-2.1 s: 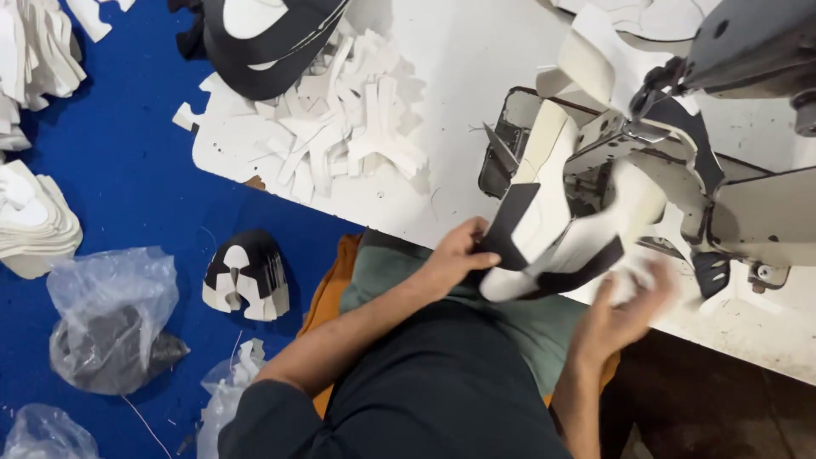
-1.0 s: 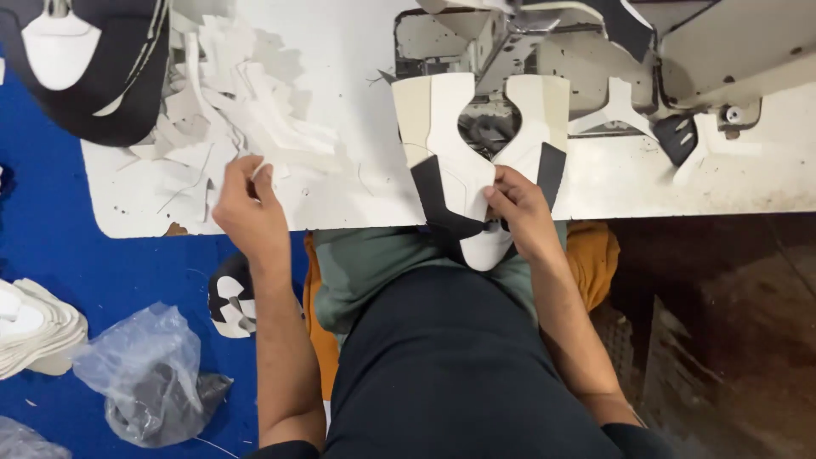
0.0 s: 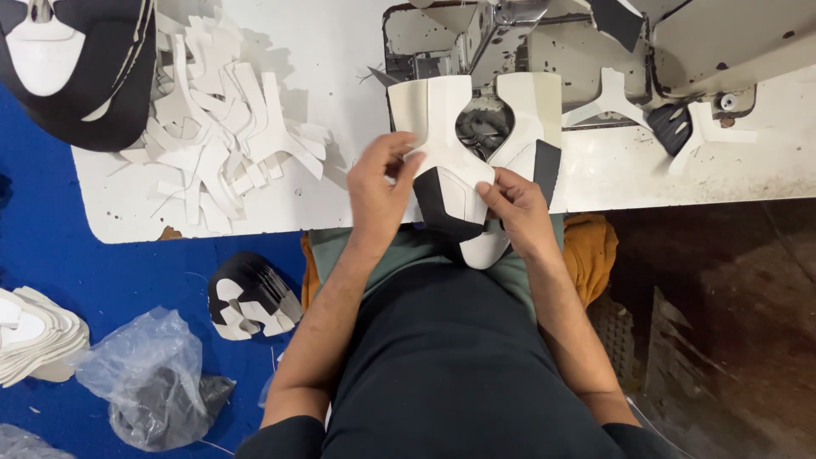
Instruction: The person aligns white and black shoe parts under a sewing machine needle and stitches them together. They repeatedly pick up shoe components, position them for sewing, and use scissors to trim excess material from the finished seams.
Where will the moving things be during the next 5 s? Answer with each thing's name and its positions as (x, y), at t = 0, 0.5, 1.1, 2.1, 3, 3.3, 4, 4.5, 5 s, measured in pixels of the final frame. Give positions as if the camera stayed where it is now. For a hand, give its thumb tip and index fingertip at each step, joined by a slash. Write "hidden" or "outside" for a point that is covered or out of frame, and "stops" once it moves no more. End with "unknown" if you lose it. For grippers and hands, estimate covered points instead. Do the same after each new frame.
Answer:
black and white shoe upper: (477, 166) (482, 168) (482, 170) (478, 169) (476, 168) (478, 167) (478, 178) (480, 176) (508, 151)
white Y-shaped piece: (444, 147) (456, 151) (455, 150) (451, 153) (442, 157) (445, 156) (446, 173) (448, 170) (485, 118)
left hand: (419, 157)/(411, 143) (428, 181)/(424, 170) (426, 183)/(423, 173) (427, 181)/(420, 174) (446, 176)/(439, 160) (444, 175)/(439, 158) (435, 141)/(428, 133) (432, 132)/(428, 132) (475, 52)/(477, 45)
right hand: (482, 184)/(472, 181) (492, 187)/(483, 183) (488, 189)/(483, 184) (487, 191)/(482, 189) (483, 194)/(474, 186) (484, 196)/(480, 188) (486, 212)/(482, 200) (487, 210)/(486, 200) (527, 174)/(525, 164)

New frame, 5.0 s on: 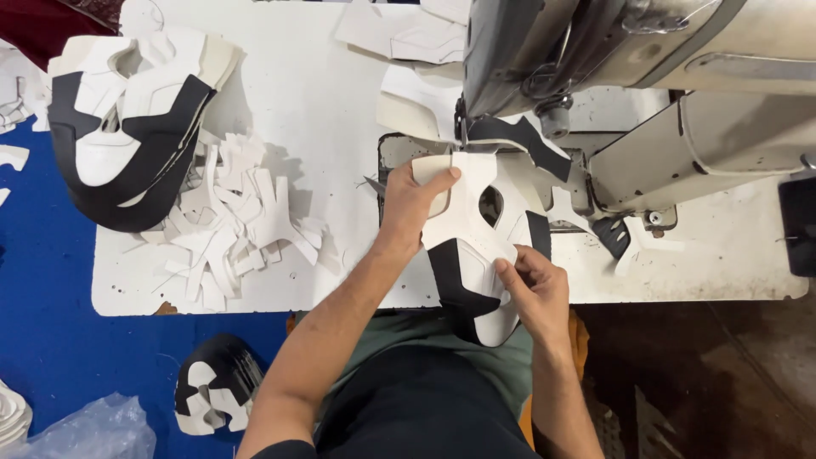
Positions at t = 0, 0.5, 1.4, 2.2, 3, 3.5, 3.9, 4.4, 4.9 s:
black and white shoe upper: (482, 242) (486, 230) (483, 222) (455, 202) (429, 196) (431, 192) (474, 184) stops
white Y-shaped piece: (464, 217) (466, 201) (473, 179) (470, 164) (459, 153) (450, 143) (441, 139) (445, 136) (445, 133)
left hand: (456, 170)/(458, 166) (458, 148)/(461, 143) (448, 156)/(452, 141) (459, 135)/(430, 102) (452, 142)/(435, 122) (451, 120)/(432, 103) (438, 162)/(426, 153) stops
right hand: (498, 261)/(496, 254) (501, 241)/(496, 237) (502, 208)/(498, 203) (474, 186)/(472, 196) (461, 163)/(450, 178) (463, 143)/(445, 176) (648, 147)/(649, 129) (753, 188)/outside (733, 195)/(813, 152)

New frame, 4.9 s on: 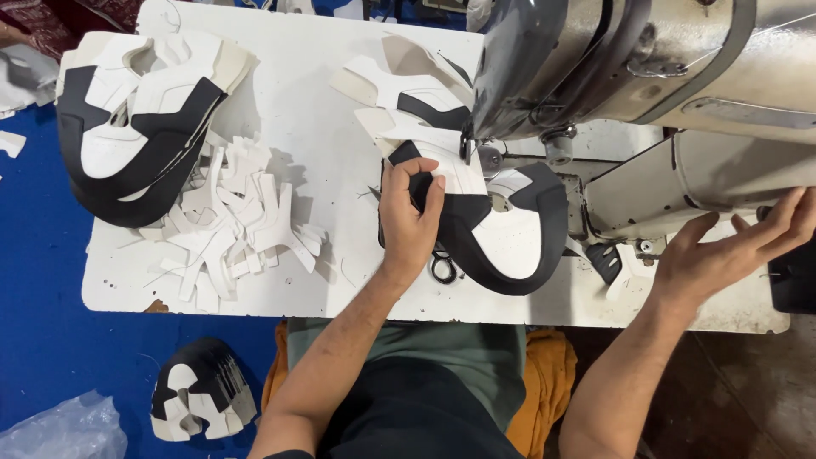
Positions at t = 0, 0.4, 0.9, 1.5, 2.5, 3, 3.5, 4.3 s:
black and white shoe upper: (474, 204) (477, 206) (477, 206) (477, 206) (477, 204) (471, 195) (467, 177) (463, 172)
white Y-shaped piece: (446, 153) (443, 165) (443, 165) (443, 165) (458, 210) (457, 210) (456, 196) (454, 194)
black and white shoe upper: (411, 89) (422, 103) (264, 104) (219, 181) (403, 61) stops
black-handled scissors: (441, 261) (441, 261) (410, 272) (358, 334) (464, 268) stops
left hand: (437, 180)/(429, 167) (400, 89)/(389, 72) (341, 165)/(311, 158) (317, 221)/(288, 209) (457, 247)/(440, 203) (450, 242)/(436, 203) (454, 226)/(438, 189) (456, 220)/(438, 188)
right hand: (717, 229)/(789, 194) (577, 266)/(592, 242) (448, 277)/(453, 252) (386, 322)/(408, 309) (496, 233)/(507, 197) (488, 230)/(495, 196) (490, 212)/(496, 180) (490, 203)/(496, 171)

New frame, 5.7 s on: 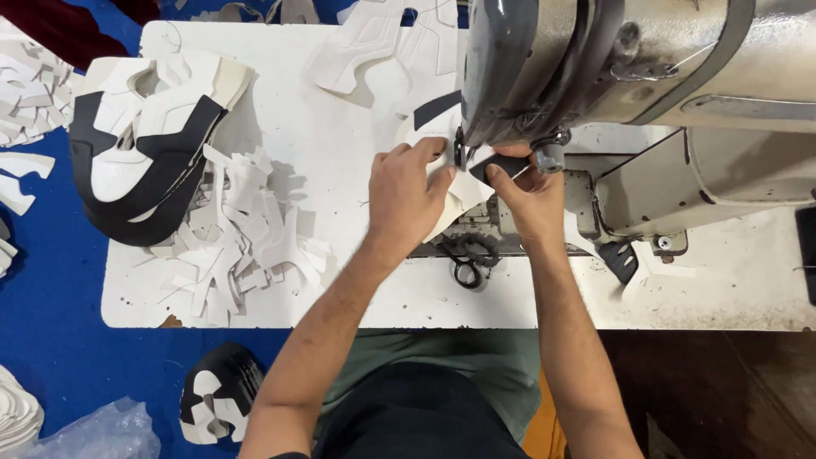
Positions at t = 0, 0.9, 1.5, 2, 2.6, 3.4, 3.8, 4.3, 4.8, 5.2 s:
black and white shoe upper: (459, 159) (496, 182) (505, 181) (500, 178) (496, 162) stops
black and white shoe upper: (140, 134) (140, 134) (140, 134) (140, 134) (140, 134) (146, 135) (158, 138) (400, 267) (465, 260) (446, 260)
left hand: (451, 170)/(445, 147) (463, 183)/(460, 176) (456, 169)/(453, 174) (454, 169)/(452, 175) (453, 150)/(451, 160) (142, 141)/(72, 150) (132, 144)/(95, 145) (335, 293)/(321, 263) (424, 285)/(418, 260) (420, 289)/(418, 262)
right hand: (490, 170)/(501, 152) (492, 187)/(506, 175) (490, 194)/(506, 176) (487, 187)/(505, 168) (737, 197)/(812, 195) outside (373, 424)/(356, 405) (462, 318)/(466, 292) (521, 272)/(541, 246) (444, 261)/(453, 233)

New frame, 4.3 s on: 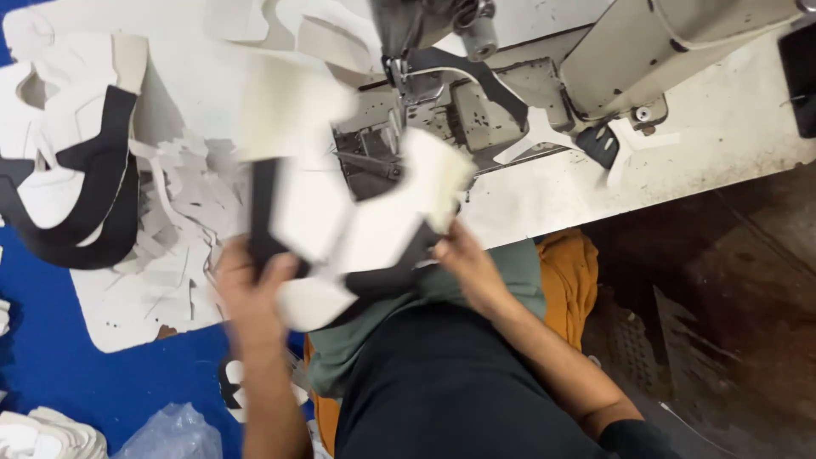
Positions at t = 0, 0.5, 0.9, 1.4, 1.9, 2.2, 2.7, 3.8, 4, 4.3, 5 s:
black-handled scissors: (376, 166) (376, 166) (376, 166) (376, 166) (380, 164) (425, 177) (485, 225) (415, 243) (415, 239) (513, 187) (515, 158)
black and white shoe upper: (344, 210) (417, 184) (394, 190) (392, 191) (375, 202) (342, 208) (355, 214) (371, 200) (377, 201) (370, 205) (382, 197)
left hand: (291, 256)/(266, 228) (389, 223)/(378, 199) (386, 228)/(379, 201) (380, 225)/(350, 199) (340, 227)/(317, 196) (297, 235)/(272, 210) (315, 234)/(301, 214) (340, 228)/(329, 211) (342, 230)/(331, 213) (337, 230)/(328, 214) (334, 218)/(325, 199)
right hand: (436, 247)/(436, 219) (488, 183)/(504, 150) (399, 192)/(401, 158) (405, 184)/(409, 184) (433, 184)/(423, 168) (452, 189)/(442, 167) (506, 247)/(507, 235) (426, 283)/(459, 260) (428, 277)/(458, 258) (491, 237)/(500, 236) (523, 191)/(536, 185)

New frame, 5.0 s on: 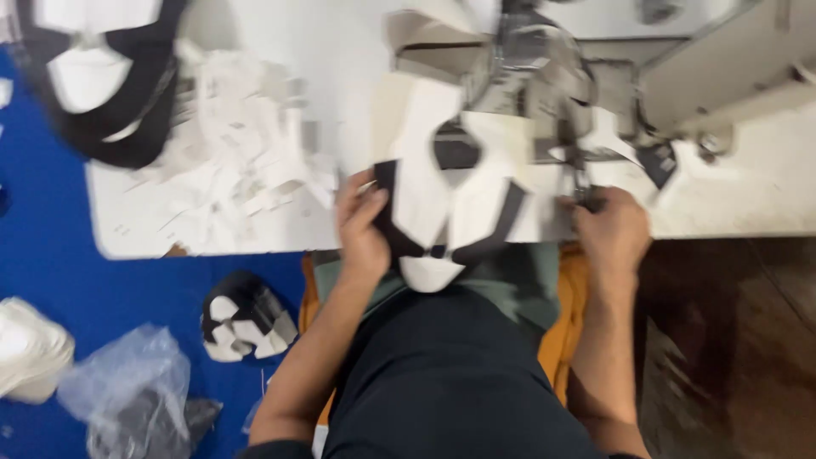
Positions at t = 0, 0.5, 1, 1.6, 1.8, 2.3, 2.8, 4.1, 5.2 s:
black and white shoe upper: (446, 185) (483, 167) (473, 181) (468, 182) (474, 185) stops
white Y-shaped piece: hidden hidden (275, 155) (364, 193) (436, 167) (441, 166) stops
left hand: (381, 194)/(376, 173) (431, 188)/(427, 173) (285, 180)/(273, 169) (343, 190)/(338, 186) (413, 180)/(406, 173) (418, 188)/(395, 160) (420, 197)/(416, 185) (418, 196)/(414, 189) (420, 196)/(417, 197)
right hand: (576, 207)/(591, 204) (471, 199)/(496, 157) (476, 189)/(473, 168) (489, 193)/(471, 183) (502, 187)/(473, 185) (475, 198)/(467, 194) (475, 202)/(469, 193) stops

